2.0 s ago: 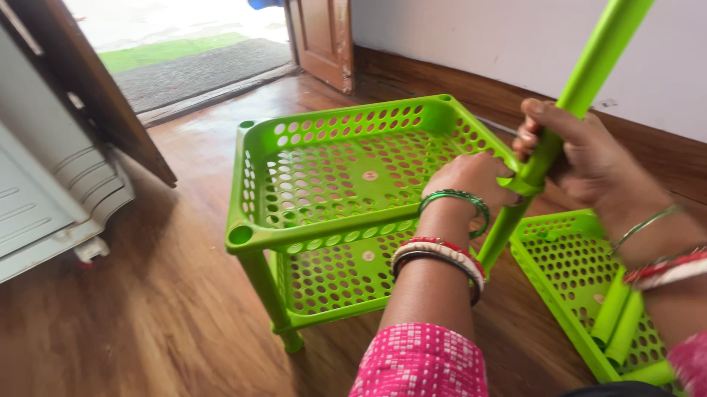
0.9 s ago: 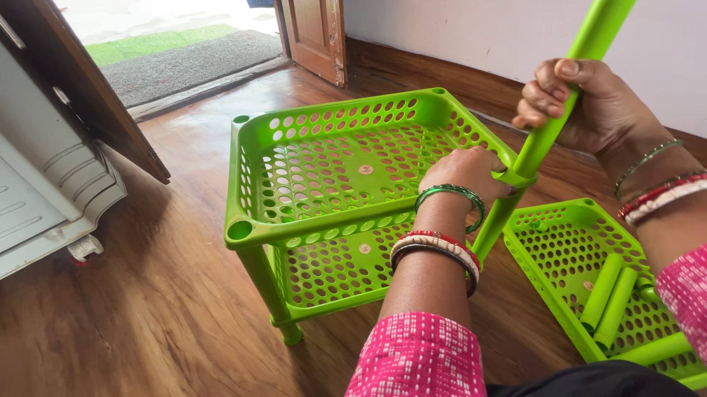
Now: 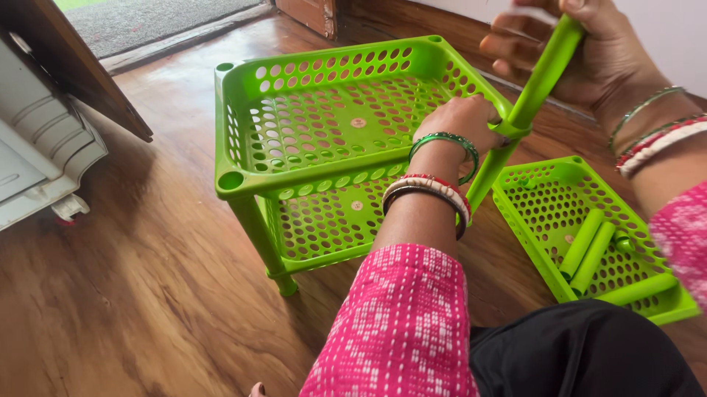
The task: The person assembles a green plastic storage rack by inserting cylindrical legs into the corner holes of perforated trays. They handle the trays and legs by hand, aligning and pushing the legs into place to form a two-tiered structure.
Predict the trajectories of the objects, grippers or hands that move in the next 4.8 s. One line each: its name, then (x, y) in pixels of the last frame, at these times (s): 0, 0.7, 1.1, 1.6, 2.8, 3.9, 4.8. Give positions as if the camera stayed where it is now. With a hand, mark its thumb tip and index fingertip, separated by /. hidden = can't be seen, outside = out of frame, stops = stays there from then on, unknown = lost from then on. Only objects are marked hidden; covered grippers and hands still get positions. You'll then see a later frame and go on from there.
green plastic tube leg: (556, 55) (562, 40) (569, 35) (572, 32) (571, 27) (571, 27) (557, 57)
left hand: (508, 142)/(496, 126) (506, 146)/(509, 114) (508, 146)/(511, 115) (507, 147)/(508, 116) (503, 145)/(504, 115) (504, 144)/(504, 119) (507, 151)/(510, 115)
right hand: (535, 12)/(554, 40) outside/(547, 15) outside/(566, 39) (541, 2)/(543, 20) outside/(562, 18) outside/(548, 41) (545, 13)/(544, 55)

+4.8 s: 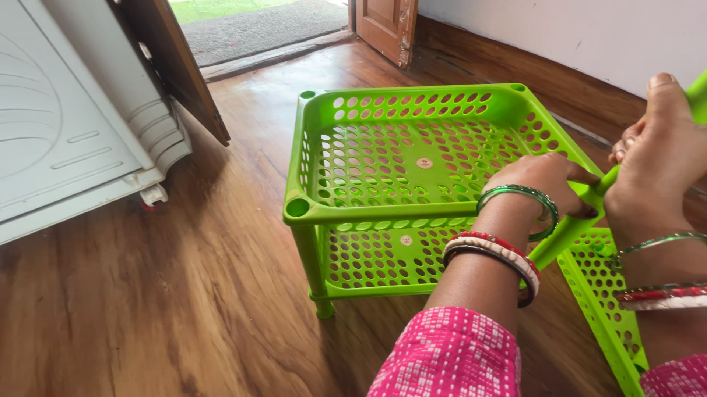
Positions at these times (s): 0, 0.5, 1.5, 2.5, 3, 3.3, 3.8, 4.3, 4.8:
green plastic tube leg: (668, 127) (669, 131) (674, 132) (667, 139) (682, 115) (685, 117) (698, 99) (696, 100) (687, 92)
left hand: (592, 220)/(600, 180) (593, 223)/(600, 180) (596, 220)/(594, 180) (594, 221)/(600, 177) (591, 212)/(598, 176) (598, 209)/(601, 176) (594, 206)/(599, 178) (589, 200)/(594, 182) (604, 157)/(591, 137)
right hand: (660, 79)/(652, 123) (630, 169)/(604, 153) (631, 179)/(622, 154) (619, 179)/(631, 161) (645, 162)/(636, 126) (641, 164)/(642, 137) (637, 162)/(631, 129) (615, 160)/(638, 148) (630, 158)/(618, 132)

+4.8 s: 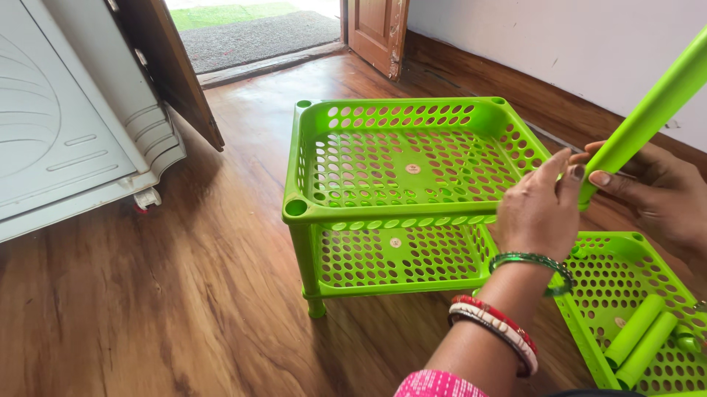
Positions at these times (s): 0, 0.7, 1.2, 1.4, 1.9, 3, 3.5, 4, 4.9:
green plastic tube leg: (652, 116) (651, 120) (653, 127) (642, 132) (643, 127) (630, 130) (631, 128) (626, 134) (614, 136)
left hand: (578, 172)/(567, 154) (548, 163)/(542, 153) (533, 171)/(530, 157) (538, 187)/(534, 163) (580, 235)/(559, 203) (577, 221)/(552, 204) (580, 224)/(556, 204) (578, 223)/(554, 202) (575, 230)/(548, 203)
right hand: (603, 174)/(592, 150) (599, 182)/(595, 155) (583, 189)/(603, 175) (578, 202)/(596, 186) (578, 196)/(594, 181) (572, 193)/(602, 177) (590, 183)/(604, 153) (583, 183)/(593, 146) (584, 206)/(560, 177)

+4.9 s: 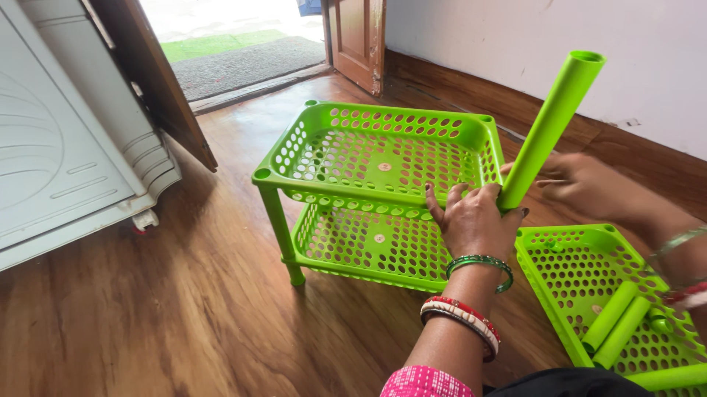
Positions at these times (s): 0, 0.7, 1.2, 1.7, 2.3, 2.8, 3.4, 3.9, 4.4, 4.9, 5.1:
green two-tier plastic rack: (382, 200) (401, 188) (399, 186) (406, 188) (407, 188) (407, 198) (381, 196) stops
green plastic tube leg: (547, 129) (477, 132) (469, 127) (426, 130) (425, 197) stops
green plastic tube leg: (610, 316) (610, 316) (610, 316) (610, 316) (610, 316) (610, 316) (610, 316) (610, 316) (610, 316) (609, 302) (577, 298)
green plastic tube leg: (668, 377) (668, 377) (668, 377) (668, 377) (668, 377) (668, 377) (668, 377) (668, 377) (668, 377) (677, 373) (651, 352)
left hand: (524, 214)/(499, 192) (504, 173)/(461, 164) (487, 171)/(485, 170) (446, 169)/(442, 177) (508, 246)/(488, 206) (443, 230)/(432, 205) (559, 246)/(552, 216) (633, 295)/(627, 280) (621, 327)/(587, 325) (618, 328)/(596, 338) (611, 337)/(585, 342)
right hand: (530, 193)/(508, 169) (472, 214)/(467, 197) (463, 227)/(457, 202) (432, 233)/(437, 206) (486, 206)/(494, 171) (450, 230)/(482, 212) (560, 250)/(553, 237) (634, 305)/(625, 297) (614, 357)/(612, 347) (597, 357)/(609, 350) (600, 360)/(612, 351)

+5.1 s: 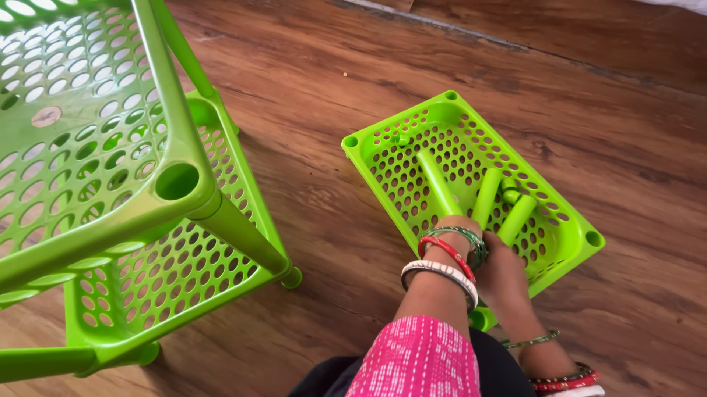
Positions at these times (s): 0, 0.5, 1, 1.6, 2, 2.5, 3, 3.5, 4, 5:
green plastic tube leg: (440, 190) (533, 98) outside outside outside outside outside outside outside outside
green plastic tube leg: (511, 225) (492, 268) hidden hidden hidden hidden hidden hidden hidden hidden
left hand: (476, 222)/(456, 233) (491, 201)/(471, 189) (158, 108)/(150, 78) (105, 155)/(131, 106) (73, 158)/(105, 97) (82, 155)/(114, 103) (91, 155)/(123, 108) (55, 143)/(84, 105) (160, 222)/(137, 188) (171, 230)/(150, 182)
right hand: (466, 258)/(477, 241) (477, 218)/(476, 201) (181, 173)/(181, 113) (154, 197)/(168, 142) (150, 210)/(163, 151) (168, 216)/(173, 155) (86, 210)/(82, 109) (89, 202)/(95, 116) (59, 176)/(101, 98) outside

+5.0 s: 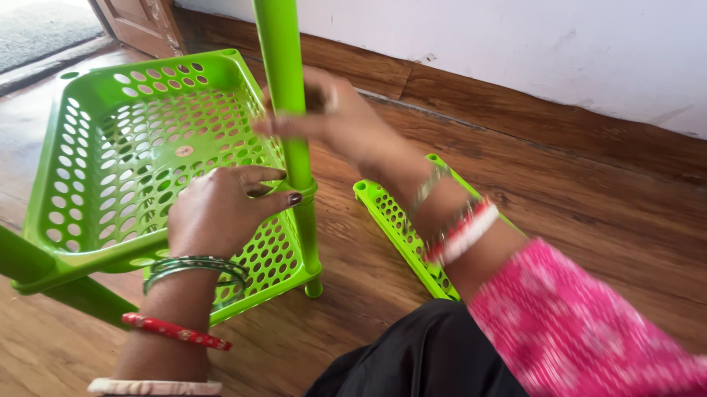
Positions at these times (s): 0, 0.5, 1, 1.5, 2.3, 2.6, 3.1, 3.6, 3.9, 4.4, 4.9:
green plastic tube leg: (285, 86) (284, 77) (292, 81) (292, 79) (292, 80) (294, 84) (292, 70) (292, 68) (292, 74) stops
right hand: (259, 125)/(263, 101) (235, 61)/(251, 94) (256, 80)/(278, 104) (246, 58)/(253, 78) (250, 61)/(255, 79) (258, 24)/(269, 85) outside/(247, 36) (249, 56)/(281, 104) (240, 50)/(244, 59) (252, 82)/(274, 105) (241, 63)/(257, 89)

